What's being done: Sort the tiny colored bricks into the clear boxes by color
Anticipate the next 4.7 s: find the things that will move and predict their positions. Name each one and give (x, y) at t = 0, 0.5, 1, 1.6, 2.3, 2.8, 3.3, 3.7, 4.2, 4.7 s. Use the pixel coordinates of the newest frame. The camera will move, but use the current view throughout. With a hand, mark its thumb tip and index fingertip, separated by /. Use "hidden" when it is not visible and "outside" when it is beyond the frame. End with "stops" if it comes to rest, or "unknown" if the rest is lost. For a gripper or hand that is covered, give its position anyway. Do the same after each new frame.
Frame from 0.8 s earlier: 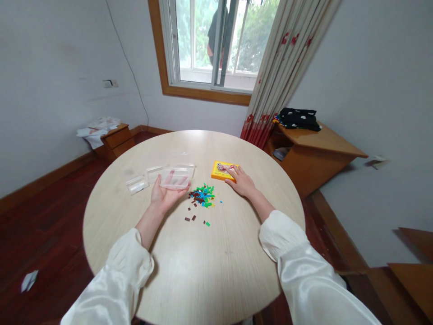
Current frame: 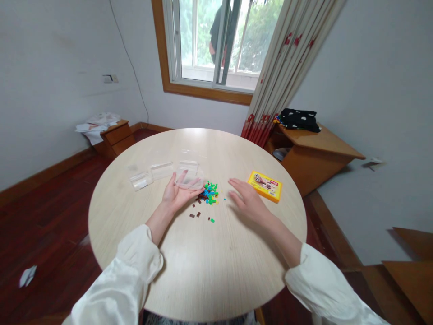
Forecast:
clear plastic box: (189, 180) (213, 176) (211, 168) stops
yellow hinged box: (265, 187) (265, 187) (265, 187) (263, 186) (204, 174) (205, 173) (213, 191) (213, 177) (225, 177) (232, 183)
left hand: (176, 172)/(187, 170) (175, 174)/(184, 172) (171, 178)/(178, 176) (172, 178)/(177, 176) (192, 176)/(206, 180) (196, 179)/(195, 173) (197, 191)/(196, 182) (196, 182)/(194, 178) (208, 192)/(210, 192) (215, 200)/(214, 204)
right hand: (231, 193)/(226, 182) (216, 172)/(211, 171) (209, 176)/(206, 178) (254, 192)/(258, 177) (194, 187)/(202, 165) (217, 182)/(209, 158) (244, 205)/(226, 191) (241, 179)/(233, 174) (234, 172)/(231, 158) (221, 217)/(212, 208)

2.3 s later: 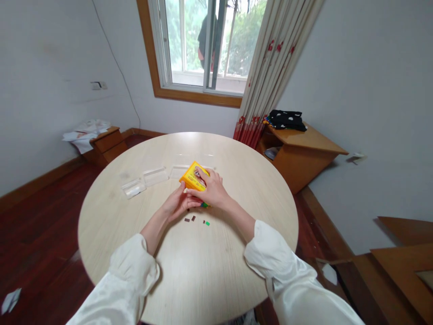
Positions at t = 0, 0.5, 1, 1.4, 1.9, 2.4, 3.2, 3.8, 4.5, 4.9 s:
yellow hinged box: (196, 178) (197, 177) (205, 193) (204, 180) (217, 179) (223, 185) (237, 175) stops
pile of tiny colored bricks: (202, 206) (202, 206) (202, 206) (202, 206) (202, 206) (202, 206) (202, 206) (203, 204) (204, 205) (206, 217)
left hand: (185, 180)/(199, 184) (189, 183)/(188, 177) (191, 194)/(190, 186) (189, 186)/(187, 182) (202, 195)/(204, 195) (208, 202)/(208, 207) (185, 185)/(186, 183) (194, 191)/(195, 186) (196, 193)/(197, 187) (199, 216)/(197, 201)
right hand: (188, 191)/(194, 168) (209, 185)/(201, 162) (238, 206)/(220, 193) (233, 180)/(224, 175) (226, 174)/(222, 160) (216, 219)/(206, 210) (233, 191)/(230, 184) (199, 198)/(194, 190) (198, 194)/(191, 187) (196, 233)/(196, 203)

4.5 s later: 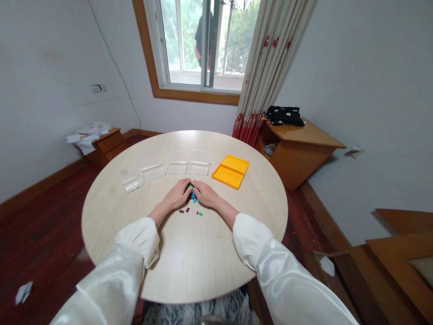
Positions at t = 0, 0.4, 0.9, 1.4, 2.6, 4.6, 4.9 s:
left hand: (191, 187)/(193, 181) (193, 208)/(192, 194) (190, 187)/(191, 184) (181, 176)/(187, 175) (190, 184)/(191, 176) (178, 174)/(181, 174) (180, 200)/(174, 184)
right hand: (193, 188)/(187, 182) (190, 223)/(190, 195) (189, 192)/(185, 184) (194, 179)/(187, 176) (184, 197)/(181, 182) (183, 186)/(177, 184) (191, 204)/(189, 182)

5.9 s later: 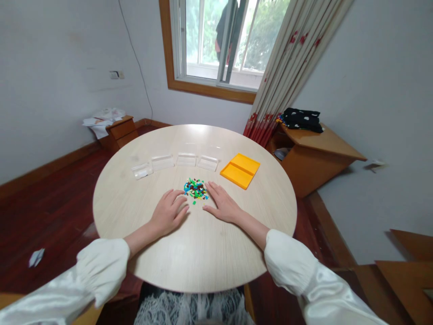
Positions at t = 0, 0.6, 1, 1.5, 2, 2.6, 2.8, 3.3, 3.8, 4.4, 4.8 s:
small clear plastic box: (142, 171) (142, 171) (148, 168) (152, 168) (150, 167) (152, 171) stops
clear plastic box: (162, 162) (162, 162) (169, 162) (174, 163) stops
clear plastic box: (187, 159) (187, 159) (191, 157) (194, 155) (194, 155) (196, 160) (195, 162) stops
clear plastic box: (208, 162) (208, 162) (212, 161) (214, 160) (216, 161) (219, 163) stops
left hand: (186, 206)/(187, 201) (162, 173)/(158, 166) (169, 174)/(165, 167) (174, 176)/(169, 167) (164, 172)/(163, 172) (161, 173)/(163, 176) (162, 174)/(164, 177) (188, 180)/(187, 182) (222, 222)/(217, 223) (219, 210)/(214, 215) (219, 206)/(214, 214)
right hand: (203, 208)/(205, 185) (197, 172)/(196, 164) (196, 170)/(196, 165) (200, 166)/(201, 161) (205, 167)/(201, 160) (208, 171)/(204, 165) (208, 172)/(204, 167) (206, 174)/(202, 168) (200, 180)/(198, 180) (207, 172)/(203, 171) (211, 170)/(205, 167)

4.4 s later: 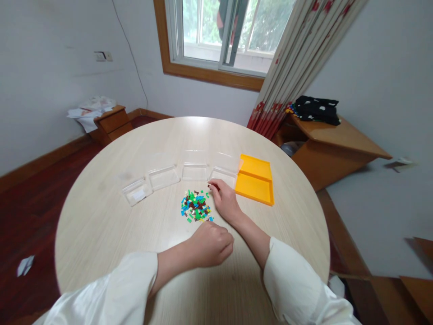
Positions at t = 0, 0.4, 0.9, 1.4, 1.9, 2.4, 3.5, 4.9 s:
tiny brown brick: (209, 184) (213, 181) (211, 184) (209, 185) (207, 187) (208, 186) (212, 185) (240, 175)
tiny green brick: hidden hidden hidden hidden hidden (181, 180) (159, 172) (173, 174)
left hand: (230, 243)/(223, 249) (231, 242)/(223, 252) (209, 200)/(203, 210) (185, 185)/(187, 185) (187, 193)/(191, 194) (183, 181)/(182, 180) (161, 172)/(154, 181) (174, 171)/(170, 176)
right hand: (212, 187)/(207, 185) (217, 185)/(209, 180) (213, 188)/(211, 183) (212, 190)/(207, 188) (210, 191)/(206, 190) (210, 191)/(206, 189) (212, 190)/(209, 185) (239, 177)/(238, 180)

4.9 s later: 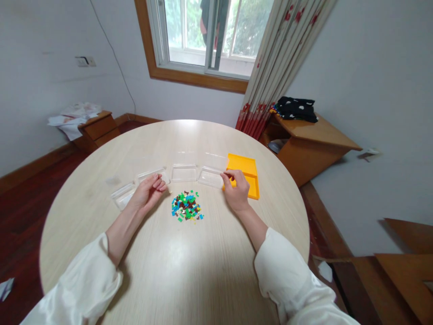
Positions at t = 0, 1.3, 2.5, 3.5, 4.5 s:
tiny brown brick: (224, 172) (236, 191) stops
tiny green brick: (160, 175) (147, 172) (152, 180) stops
left hand: (161, 173)/(157, 178) (147, 176)/(149, 176) (144, 175)/(143, 169) (176, 192)/(179, 191) (192, 198)/(191, 197)
right hand: (222, 174)/(222, 177) (240, 171)/(239, 170) (211, 188)/(204, 187) (198, 198)/(195, 200) (193, 194)/(192, 195)

